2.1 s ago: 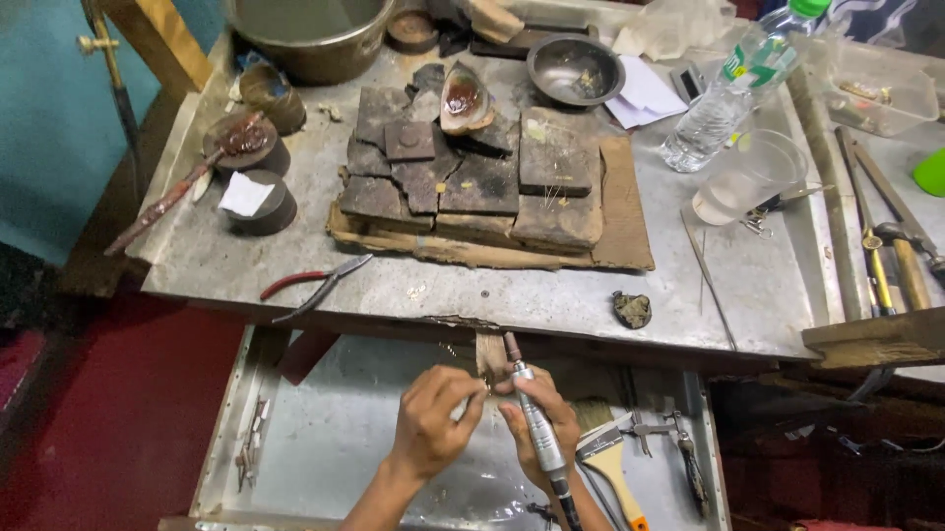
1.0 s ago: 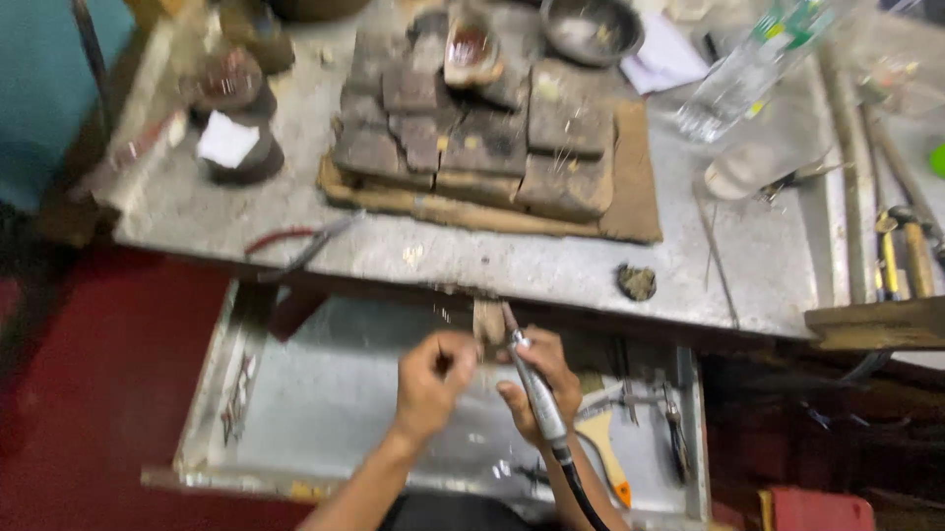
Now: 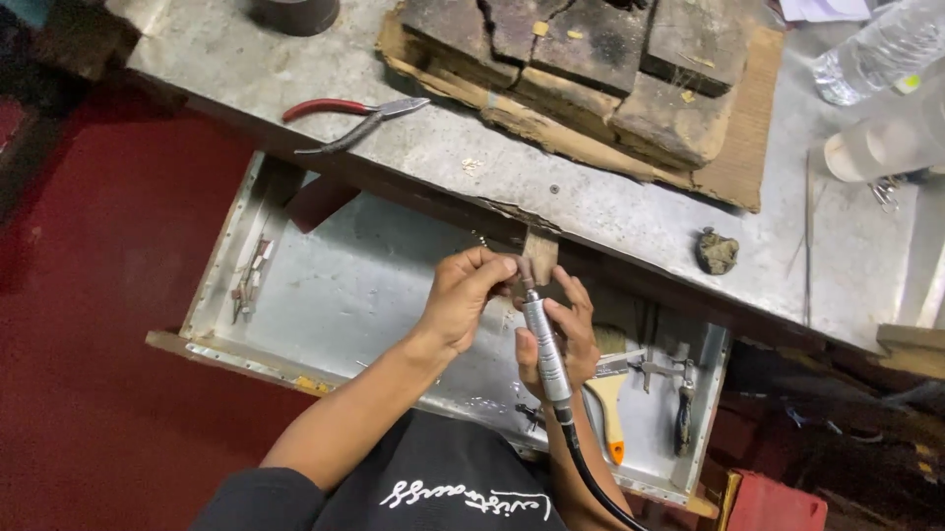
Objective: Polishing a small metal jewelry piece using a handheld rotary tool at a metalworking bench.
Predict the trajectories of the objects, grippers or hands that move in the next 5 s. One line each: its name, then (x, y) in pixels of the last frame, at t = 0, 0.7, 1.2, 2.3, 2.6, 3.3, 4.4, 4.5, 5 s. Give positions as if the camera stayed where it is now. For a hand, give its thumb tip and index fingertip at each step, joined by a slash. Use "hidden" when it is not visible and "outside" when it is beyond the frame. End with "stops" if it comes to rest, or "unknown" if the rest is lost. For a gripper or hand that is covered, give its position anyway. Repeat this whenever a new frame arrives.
silver rotary tool handpiece: (546, 347) (543, 344) (550, 346) (601, 373) (649, 386) (554, 369) (584, 355) (579, 354) (548, 347)
tiny metal jewelry piece: (518, 264) (518, 267) (515, 266) (380, 282) (349, 285) (498, 325) (524, 301) (522, 280) (519, 271)
left hand: (519, 264)/(515, 272) (515, 262)/(510, 271) (511, 264)/(505, 273) (411, 203)/(399, 219) (344, 292)/(347, 285) (489, 333)/(494, 325) (512, 300)/(514, 302) (516, 282)/(514, 280) (518, 269)/(514, 273)
right hand: (517, 331)/(544, 303) (516, 324)/(544, 300) (522, 327)/(549, 303) (589, 364)/(611, 337) (650, 383)/(663, 351) (514, 340)/(532, 322) (548, 346)/(559, 303) (555, 346)/(561, 302) (523, 325)/(546, 309)

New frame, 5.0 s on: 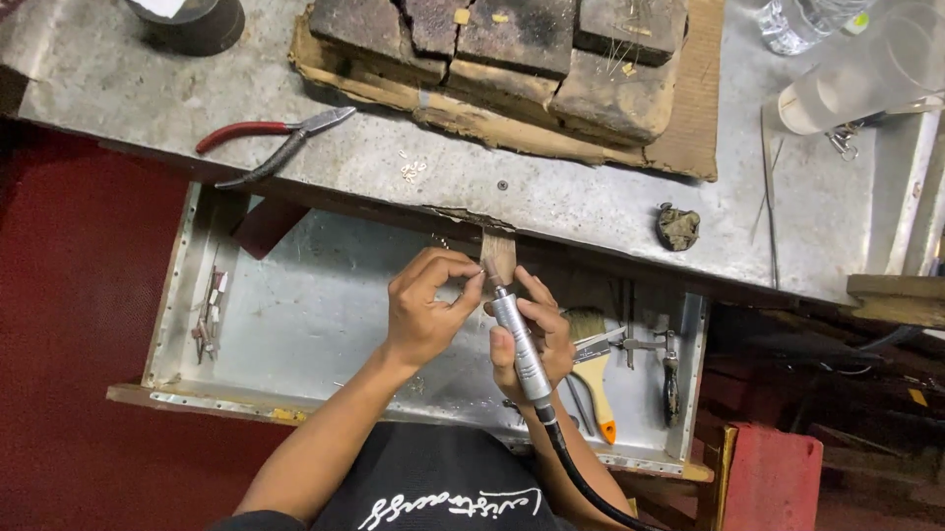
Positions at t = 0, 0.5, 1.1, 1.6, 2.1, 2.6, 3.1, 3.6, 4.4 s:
silver rotary tool handpiece: (521, 345) (516, 347) (518, 349) (526, 356) (551, 339) (552, 341) (550, 341) (550, 340) (522, 345)
right hand: (493, 327)/(515, 306) (490, 328)/(513, 308) (491, 332)/(513, 311) (500, 340)/(517, 315) (535, 331)/(539, 307) (530, 330)/(536, 307) (530, 330)/(535, 306) (528, 330)/(533, 306) (493, 329)/(516, 304)

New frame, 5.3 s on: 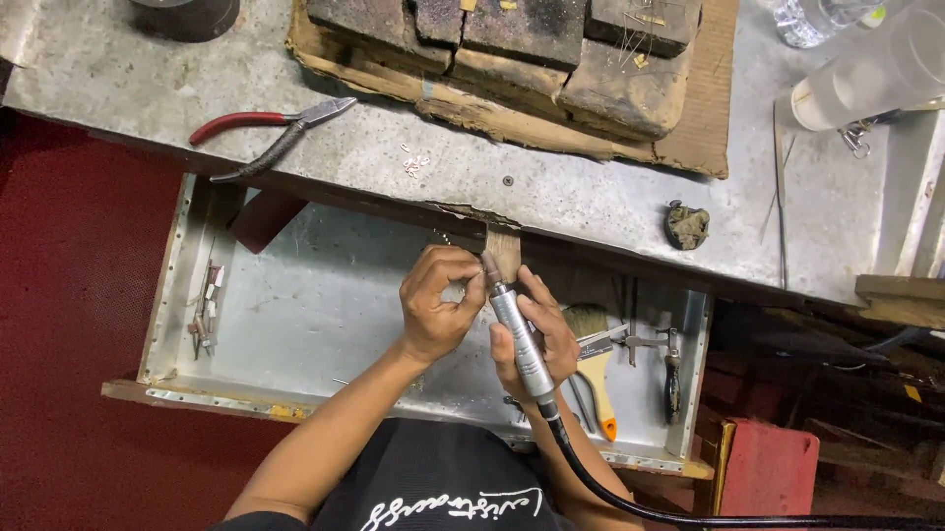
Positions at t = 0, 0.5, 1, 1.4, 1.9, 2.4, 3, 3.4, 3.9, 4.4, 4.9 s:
silver rotary tool handpiece: (521, 342) (527, 345) (540, 348) (548, 344) (545, 339) (536, 348) (530, 346) stops
tiny metal jewelry piece: (483, 268) (485, 270) (498, 301) (498, 301) (496, 303) (489, 263) stops
left hand: (480, 268)/(477, 272) (484, 275)/(479, 274) (497, 302)/(490, 296) (492, 304)/(495, 296) (488, 308)/(489, 299) (486, 261)/(484, 264) (481, 261)/(483, 269) (481, 261)/(484, 267) (484, 264)/(484, 270) stops
right hand: (489, 327)/(516, 301) (504, 327)/(522, 304) (500, 315)/(521, 305) (513, 312)/(536, 304) (506, 306)/(531, 300) (511, 329)/(529, 303) (505, 326)/(522, 303) stops

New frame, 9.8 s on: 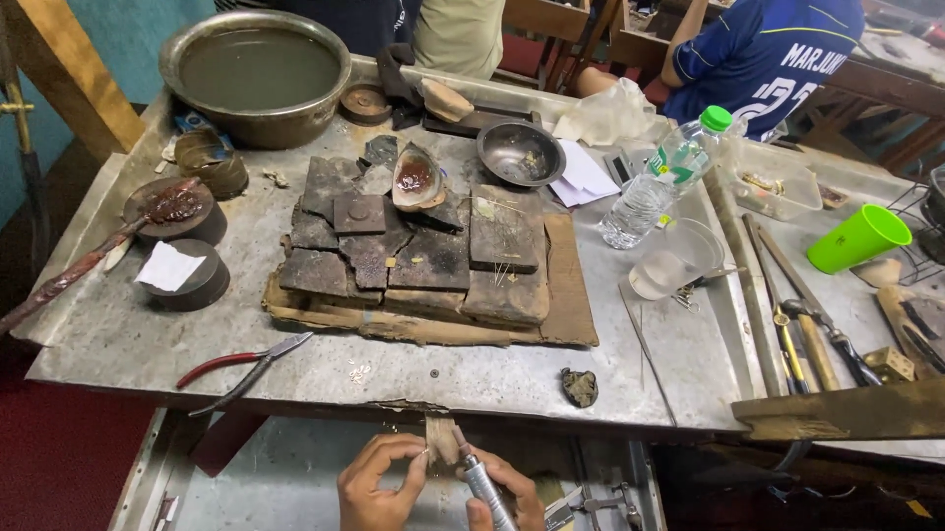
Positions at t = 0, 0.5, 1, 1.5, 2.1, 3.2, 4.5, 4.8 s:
silver rotary tool handpiece: (489, 497) (492, 489) (492, 503) (494, 504) (492, 502) (489, 505) outside outside
tiny metal jewelry piece: (427, 450) (437, 482) (449, 494) (454, 492) (443, 492) hidden (460, 530) (451, 528)
left hand: (422, 450)/(424, 452) (437, 480)/(433, 480) (449, 491)/(446, 491) (453, 489)/(447, 493) (441, 488)/(440, 490) (366, 443)/(363, 444) outside outside
right hand: (472, 499)/(486, 469) (465, 497)/(479, 476) (456, 497)/(478, 479) (460, 493)/(477, 482) (460, 492)/(478, 475) (487, 529)/(476, 474) outside/(471, 515) (494, 516)/(510, 491)

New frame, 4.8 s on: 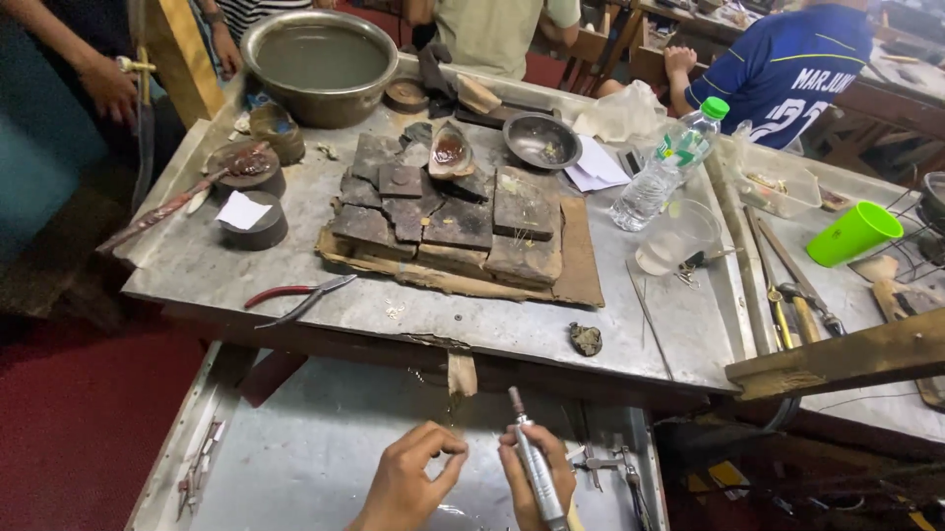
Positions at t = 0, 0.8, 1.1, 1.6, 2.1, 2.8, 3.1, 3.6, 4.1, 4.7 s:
silver rotary tool handpiece: (537, 469) (518, 477) (506, 473) (512, 470) (500, 461) (505, 454) (499, 451) (517, 455) (513, 459) (510, 465)
tiny metal jewelry piece: (467, 451) (474, 460) (464, 455) (461, 453) (450, 449) (468, 439) (458, 434) (439, 424) (437, 415) (443, 422)
left hand: (463, 454)/(464, 454) (468, 465)/(469, 459) (462, 459)/(462, 452) (454, 457)/(456, 457) (444, 446)/(448, 449) (462, 445)/(463, 444) (456, 443)/(457, 433) (437, 429)/(435, 429) (434, 420)/(434, 419) (440, 398)/(438, 397)
right hand: (504, 451)/(519, 429) (483, 459)/(495, 440) (469, 458)/(478, 444) (484, 453)/(490, 439) (468, 450)/(482, 436) (472, 440)/(483, 424) (467, 435)/(475, 420) (479, 440)/(494, 421) (496, 442)/(496, 422) (489, 450)/(491, 427)

